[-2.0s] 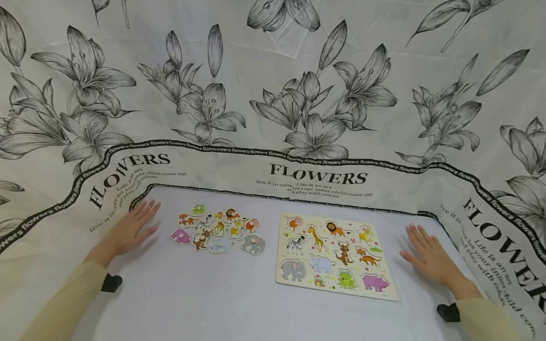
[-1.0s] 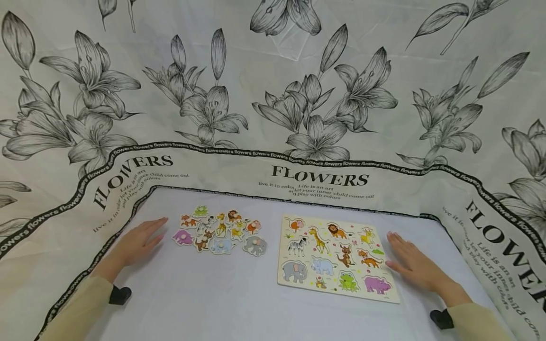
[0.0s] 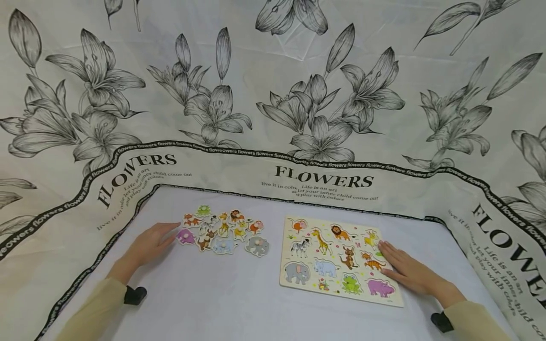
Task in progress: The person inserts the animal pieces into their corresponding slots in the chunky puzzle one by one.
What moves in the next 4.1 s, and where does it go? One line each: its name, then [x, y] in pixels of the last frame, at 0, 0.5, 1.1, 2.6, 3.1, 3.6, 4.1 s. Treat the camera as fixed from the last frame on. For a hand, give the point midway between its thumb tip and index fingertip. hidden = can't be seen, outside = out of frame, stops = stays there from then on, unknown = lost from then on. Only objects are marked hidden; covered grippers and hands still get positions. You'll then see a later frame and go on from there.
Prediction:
purple hippo puzzle piece: [186, 237] [186, 237] [187, 237] [186, 241] [189, 239] [193, 237] [203, 238]
left hand: [187, 229] [194, 233] [196, 236] [194, 239] [198, 237] [203, 236] [212, 237]

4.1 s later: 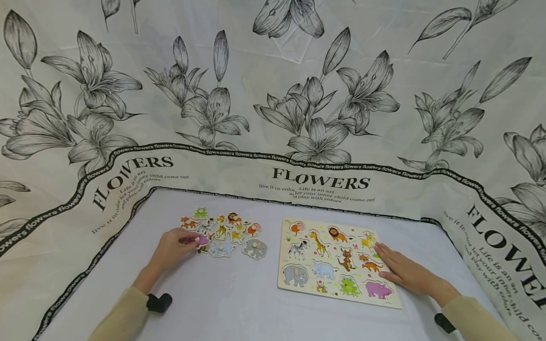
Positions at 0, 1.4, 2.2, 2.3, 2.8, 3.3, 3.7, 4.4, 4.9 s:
purple hippo puzzle piece: [200, 241] [230, 246] [249, 249] [251, 250] [265, 253] [278, 256] [290, 258] [311, 263] [326, 267]
left hand: [209, 239] [239, 244] [256, 247] [258, 248] [272, 251] [285, 254] [296, 257] [316, 262] [330, 264]

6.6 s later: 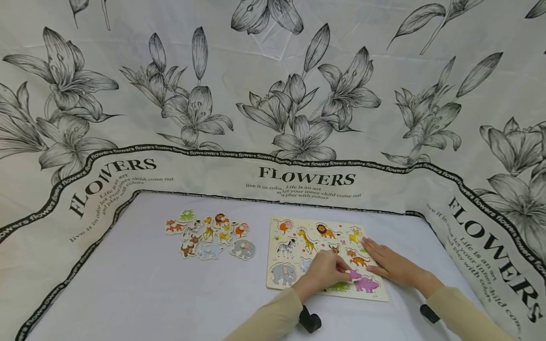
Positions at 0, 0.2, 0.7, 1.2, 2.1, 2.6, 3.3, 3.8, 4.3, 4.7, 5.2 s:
purple hippo puzzle piece: [352, 276] [356, 277] [361, 280] [367, 282] stops
left hand: [358, 273] [361, 274] [367, 277] [373, 278] [377, 282] [378, 282] [378, 282] [377, 280] [371, 274] [362, 267] [345, 256]

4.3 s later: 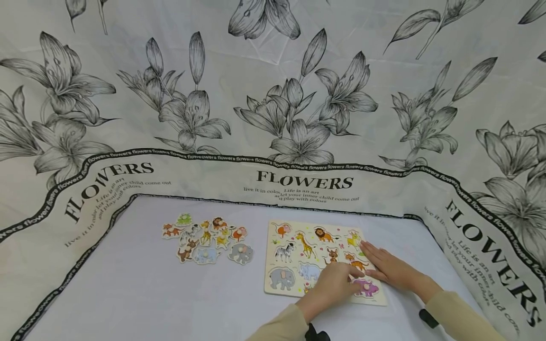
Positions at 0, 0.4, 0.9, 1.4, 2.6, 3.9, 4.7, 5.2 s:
left hand: [370, 278] [360, 271] [343, 260] [316, 255] [279, 250] [253, 247] stops

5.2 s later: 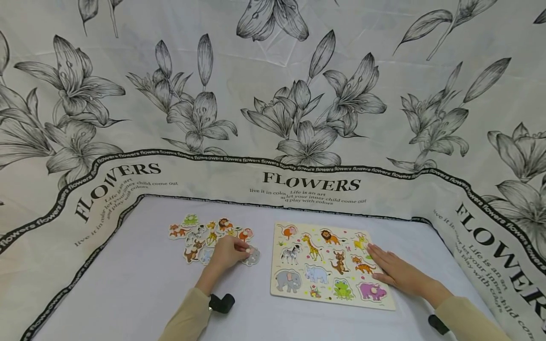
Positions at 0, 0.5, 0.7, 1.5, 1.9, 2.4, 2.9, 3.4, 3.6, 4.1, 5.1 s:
gray elephant puzzle piece: [249, 256] [250, 256] [252, 257] [267, 262] [276, 268] [285, 276] [290, 279] stops
left hand: [258, 251] [259, 251] [260, 251] [274, 256] [283, 262] [291, 270] [297, 274] stops

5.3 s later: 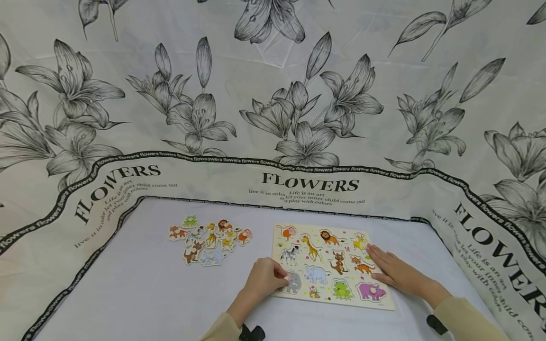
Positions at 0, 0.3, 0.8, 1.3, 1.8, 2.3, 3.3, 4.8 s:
left hand: [296, 279] [296, 278] [291, 267] [277, 256] [256, 240] [243, 235] [239, 237] [238, 239]

